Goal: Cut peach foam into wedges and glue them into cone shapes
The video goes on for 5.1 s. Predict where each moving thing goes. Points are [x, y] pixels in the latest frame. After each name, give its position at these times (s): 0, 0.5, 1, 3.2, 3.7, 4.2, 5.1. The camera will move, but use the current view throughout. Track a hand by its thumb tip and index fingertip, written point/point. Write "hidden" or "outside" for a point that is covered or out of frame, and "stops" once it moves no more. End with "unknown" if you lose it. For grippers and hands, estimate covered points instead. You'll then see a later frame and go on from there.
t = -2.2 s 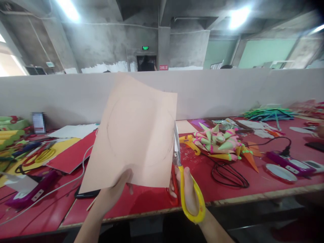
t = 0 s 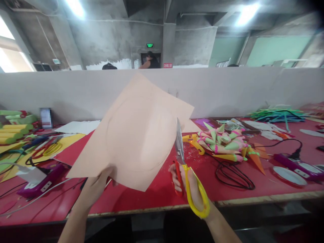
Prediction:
peach foam sheet with a drawn circle: [139, 134] [136, 131] hidden hidden hidden hidden [121, 151]
scissors with yellow and red handles: [183, 166] [183, 167] [183, 169] hidden hidden [181, 167] [173, 175]
left hand: [114, 165]/[113, 184] [109, 167]/[107, 179] unknown
right hand: [186, 166]/[172, 173] [186, 167]/[175, 176] [187, 168]/[175, 182] unknown

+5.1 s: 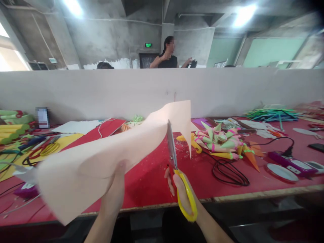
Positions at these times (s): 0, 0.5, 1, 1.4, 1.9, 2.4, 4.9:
peach foam sheet with a drawn circle: [119, 150] [58, 147] [41, 121] [50, 114] [56, 132] [133, 120] [140, 143]
scissors with yellow and red handles: [170, 173] [165, 179] [165, 183] [165, 183] [166, 181] [169, 177] [181, 165]
left hand: [123, 160]/[121, 155] [85, 162]/[82, 152] [76, 150]/[80, 141] [74, 137]/[85, 128] [94, 123]/[102, 128] [112, 140]/[111, 136] [139, 156]/[144, 165]

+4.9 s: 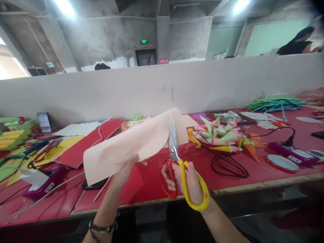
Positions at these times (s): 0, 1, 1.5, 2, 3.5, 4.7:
left hand: [137, 154]/[143, 163] [136, 159]/[137, 166] unknown
right hand: [190, 160]/[165, 174] [189, 158]/[171, 178] [181, 160]/[171, 179] [181, 166]/[162, 172] [182, 166]/[168, 175] [186, 162]/[171, 174]

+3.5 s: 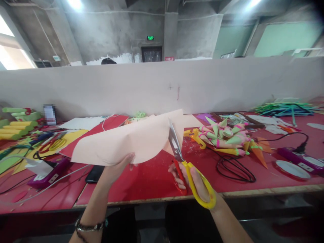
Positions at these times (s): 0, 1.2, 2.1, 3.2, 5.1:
peach foam sheet with a drawn circle: [137, 140] [147, 137] [152, 140] [147, 139] hidden
left hand: [134, 153]/[130, 169] [138, 154]/[136, 170] [144, 155]/[141, 172] [138, 157]/[135, 171] unknown
right hand: [189, 165]/[173, 174] [193, 162]/[176, 173] [194, 161]/[177, 174] [193, 162]/[178, 177] [190, 159]/[178, 175]

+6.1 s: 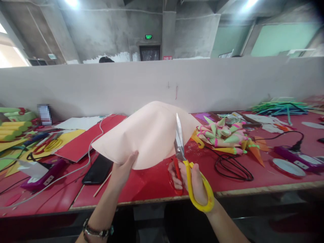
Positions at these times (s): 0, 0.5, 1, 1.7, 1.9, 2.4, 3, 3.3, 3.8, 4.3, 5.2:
peach foam sheet with a drawn circle: [149, 135] [150, 137] [145, 137] [136, 140] [135, 140] [134, 141] [129, 141] [126, 144] [128, 145] [128, 146] [150, 140]
scissors with yellow and red handles: [183, 161] [184, 161] [183, 162] [179, 163] [180, 163] [180, 165] [179, 166] [178, 166] [179, 167] [179, 167] [180, 163]
left hand: [136, 151]/[134, 144] [136, 151]/[133, 144] [130, 150]/[127, 145] [118, 145]/[114, 138] [119, 146]/[117, 138] [118, 146]/[116, 140] [114, 146]/[110, 140] [112, 147]/[107, 139] [112, 149]/[107, 140] [112, 149]/[107, 140] [137, 153]/[136, 149]
right hand: [193, 161]/[172, 169] [191, 161]/[178, 172] [190, 161]/[180, 177] [189, 166]/[170, 177] [194, 165]/[169, 176] [187, 164]/[175, 179] [186, 164]/[178, 183] [187, 170]/[172, 181] [186, 166]/[175, 183] [186, 165]/[176, 184] [180, 164]/[176, 175]

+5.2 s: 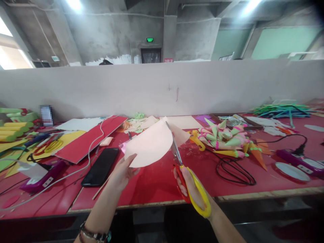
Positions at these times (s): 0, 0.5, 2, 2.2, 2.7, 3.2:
peach foam sheet with a drawn circle: [151, 142] [134, 139] [132, 137] [135, 139] [133, 141] [134, 142]
left hand: [137, 155]/[137, 151] [119, 148]/[117, 139] [118, 149]/[115, 140] [121, 151]/[119, 143] [118, 151]/[116, 143] [119, 153]/[119, 147]
right hand: [181, 167]/[177, 178] [184, 172]/[169, 177] [182, 175]/[171, 179] [185, 169]/[175, 178] [183, 169]/[177, 181] [180, 167]/[176, 182]

